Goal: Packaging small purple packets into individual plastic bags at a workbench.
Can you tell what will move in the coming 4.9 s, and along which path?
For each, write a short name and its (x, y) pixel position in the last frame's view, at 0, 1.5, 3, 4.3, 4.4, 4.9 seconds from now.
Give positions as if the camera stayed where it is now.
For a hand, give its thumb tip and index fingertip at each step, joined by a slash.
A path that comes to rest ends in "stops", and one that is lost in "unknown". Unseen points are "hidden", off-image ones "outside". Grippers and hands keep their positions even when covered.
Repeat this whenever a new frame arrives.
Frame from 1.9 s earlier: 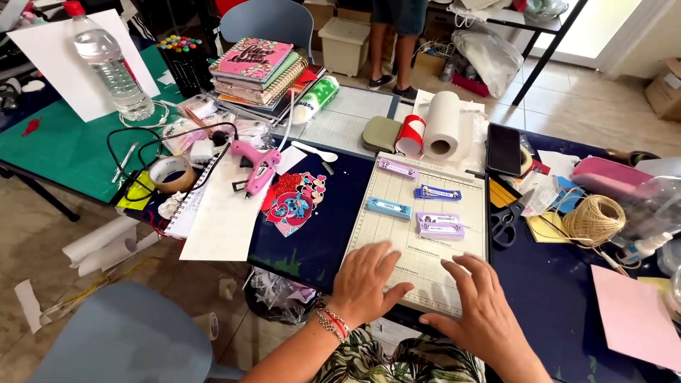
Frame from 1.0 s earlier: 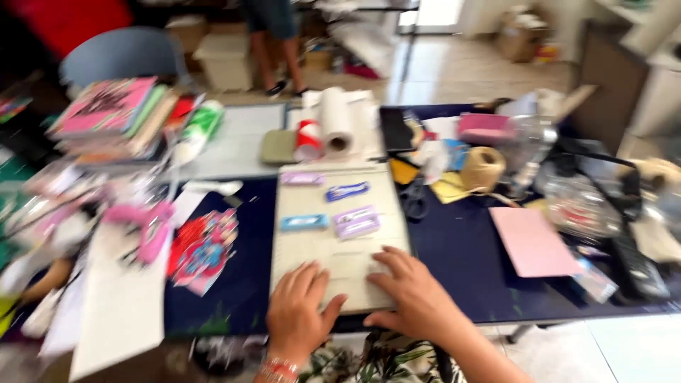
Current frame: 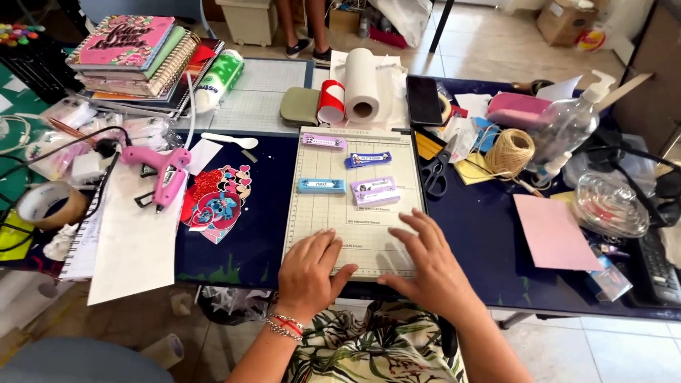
light blue stack of labels: (321, 185) (330, 195) (329, 229) (326, 233) (333, 222) (348, 221)
left hand: (357, 265)/(342, 241) (323, 210)/(319, 190) (316, 239)/(317, 219) (302, 253)/(304, 230) (259, 266)/(260, 246) (54, 285)/(46, 288)
right hand: (378, 281)/(391, 231) (386, 267)/(392, 252) (349, 235)/(342, 221) (345, 236)/(337, 222) (350, 231)/(343, 216) (360, 228)/(357, 212)

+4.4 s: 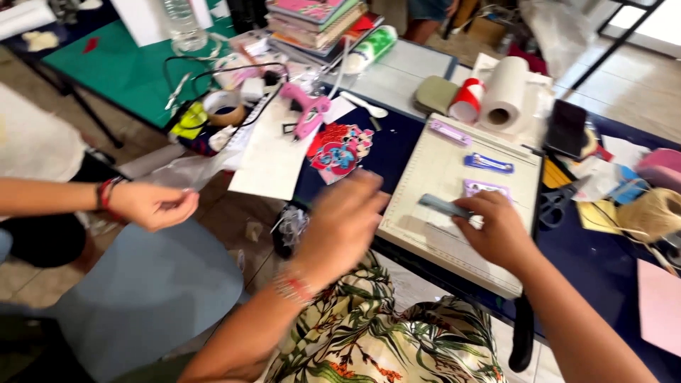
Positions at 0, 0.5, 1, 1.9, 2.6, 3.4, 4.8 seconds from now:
light blue stack of labels: (444, 206) (459, 210) (513, 222) (506, 229) (533, 228) (495, 232) (484, 283)
clear plastic bag: hidden (216, 156) (374, 138) (375, 129) (462, 210) (475, 229) (483, 243)
left hand: (381, 212)/(390, 195) (221, 164)/(216, 165) (362, 130)/(364, 129) (366, 121)/(372, 119) (465, 185)/(460, 188) (483, 201)/(486, 192) (467, 225)/(474, 206)
right hand: (455, 221)/(455, 205) (467, 222)/(470, 206) (519, 238)/(524, 225) (512, 248)/(518, 235) (527, 247)/(525, 237) (490, 252)/(492, 242) (495, 300)/(487, 283)

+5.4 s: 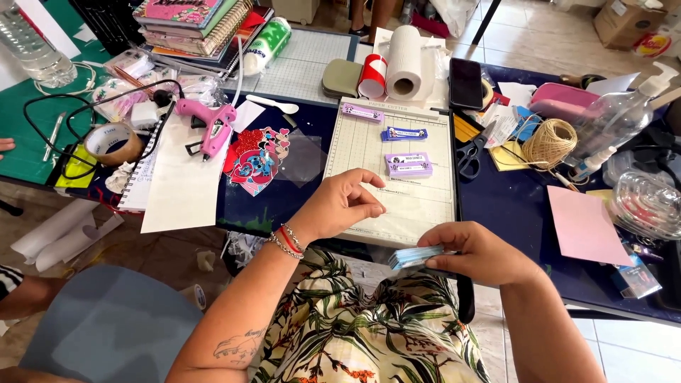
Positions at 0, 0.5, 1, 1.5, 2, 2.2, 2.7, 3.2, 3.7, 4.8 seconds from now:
light blue stack of labels: (417, 256) (430, 206) (438, 208) (432, 255) (432, 232) (433, 232) (453, 226) (445, 210) (455, 207) hidden
clear plastic bag: (404, 218) (401, 208) (410, 225) (399, 263) (400, 250) (397, 256) (407, 236) (400, 246) (410, 249) (408, 230)
left hand: (379, 212)/(383, 188) (404, 256)/(398, 223) (402, 234)/(391, 230) (402, 227)/(391, 225) (395, 234)/(396, 220) (391, 228)/(390, 210) (383, 235)/(374, 198) (390, 240)/(386, 220) (392, 239)/(384, 226) (419, 245)/(421, 212)
right hand: (427, 268)/(417, 255) (434, 226)/(429, 213) (440, 226)/(434, 217) (438, 263)/(435, 245) (433, 250)/(430, 232) (430, 249)/(428, 231) (446, 244)/(443, 225) (445, 229)/(439, 220) (452, 224)/(447, 214) (450, 223)/(450, 228)

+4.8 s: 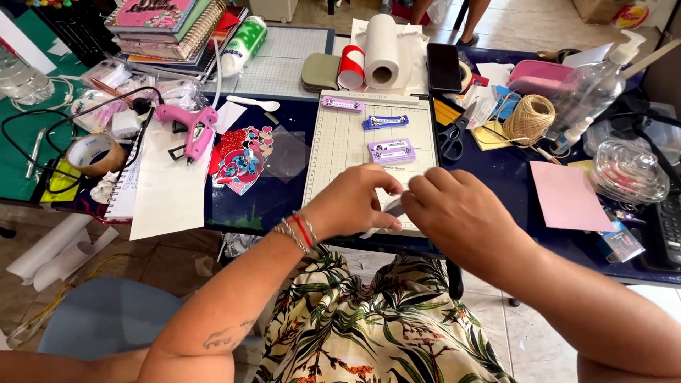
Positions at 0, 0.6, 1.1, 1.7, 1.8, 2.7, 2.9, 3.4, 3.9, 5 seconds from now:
light blue stack of labels: hidden (393, 208) (392, 207) (388, 218) (393, 215) (344, 281) stops
clear plastic bag: (385, 215) (385, 221) (388, 235) (390, 248) (390, 245) (368, 250) (370, 255) (353, 244) (263, 198) hidden
left hand: (397, 229)/(397, 197) (376, 160)/(403, 185) (374, 206)/(392, 187) (382, 205)/(400, 195) (387, 216)/(398, 192) (365, 207)/(385, 202) (342, 224)/(360, 227) (332, 243)/(323, 218) (235, 211)/(229, 208) (195, 151)/(172, 123)
right hand: (424, 204)/(424, 209) (414, 201)/(408, 191) (405, 210)/(403, 193) (399, 223)/(399, 209) (401, 224)/(401, 210) (398, 237)/(394, 229) (392, 251)/(387, 243) (382, 230)/(380, 228) (387, 291)/(374, 281) (374, 287)/(372, 281)

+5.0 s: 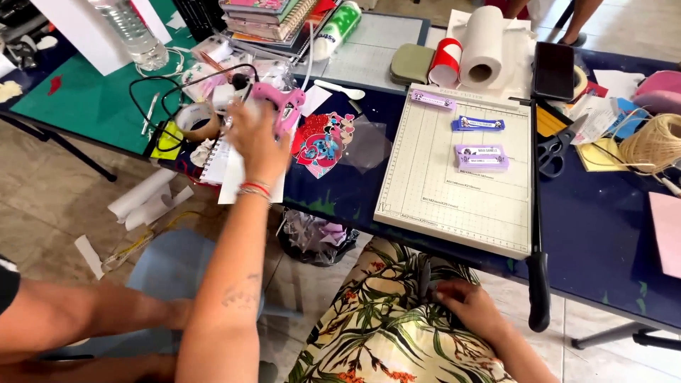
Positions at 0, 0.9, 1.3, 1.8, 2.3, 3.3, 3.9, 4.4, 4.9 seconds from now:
clear plastic bag: hidden (351, 152) (399, 248) (405, 254) (343, 208) (351, 194) (310, 303) (276, 285) (294, 230)
clear plastic bag: (368, 145) (368, 145) (368, 145) (368, 145) (368, 145) (377, 124) (362, 256) (268, 271) (295, 230)
left hand: (286, 131)/(270, 101) (354, 169)/(348, 151) (397, 259)/(379, 194) (381, 245)/(367, 209) (322, 164)/(341, 174) (347, 134)/(352, 135) (362, 271)/(360, 244) (268, 264)/(277, 269) (309, 238)/(304, 234)
right hand: (437, 297)/(433, 290) (421, 297)/(412, 291) (409, 265)/(416, 236) (419, 257)/(433, 242) (414, 278)/(407, 255) (401, 304)/(391, 291) (379, 264)/(381, 243) (392, 288)/(394, 280) (422, 296)/(424, 288)

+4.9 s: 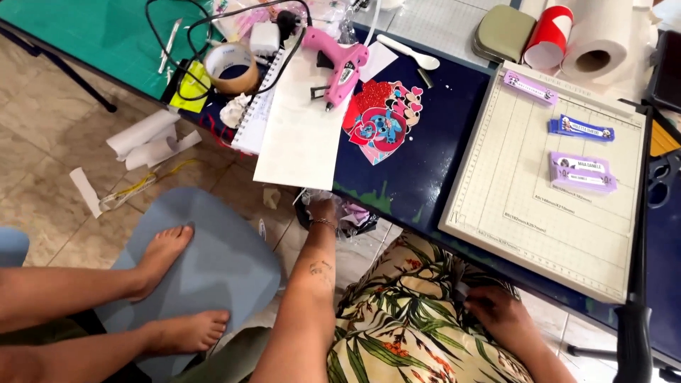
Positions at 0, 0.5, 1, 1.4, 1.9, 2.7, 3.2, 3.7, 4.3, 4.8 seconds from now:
light blue stack of labels: (460, 290) (460, 290) (460, 290) hidden hidden (462, 296) hidden hidden hidden (513, 281)
left hand: (335, 212)/(328, 206) (349, 199)/(344, 193) (418, 250)/(427, 240) (457, 262)/(464, 255) (457, 298)/(468, 255) (452, 324)/(458, 314) (447, 314)/(452, 324) (444, 312)/(450, 320) (444, 312)/(446, 313) (439, 313)/(450, 320)
right hand: (467, 304)/(468, 294) (477, 294)/(482, 286) (494, 276)/(488, 286) (452, 277)/(457, 270) (450, 275)/(454, 258) (462, 305)/(458, 292) (451, 293)/(452, 294) (451, 295)/(451, 299) (468, 295)/(465, 295) (521, 284)/(521, 287)

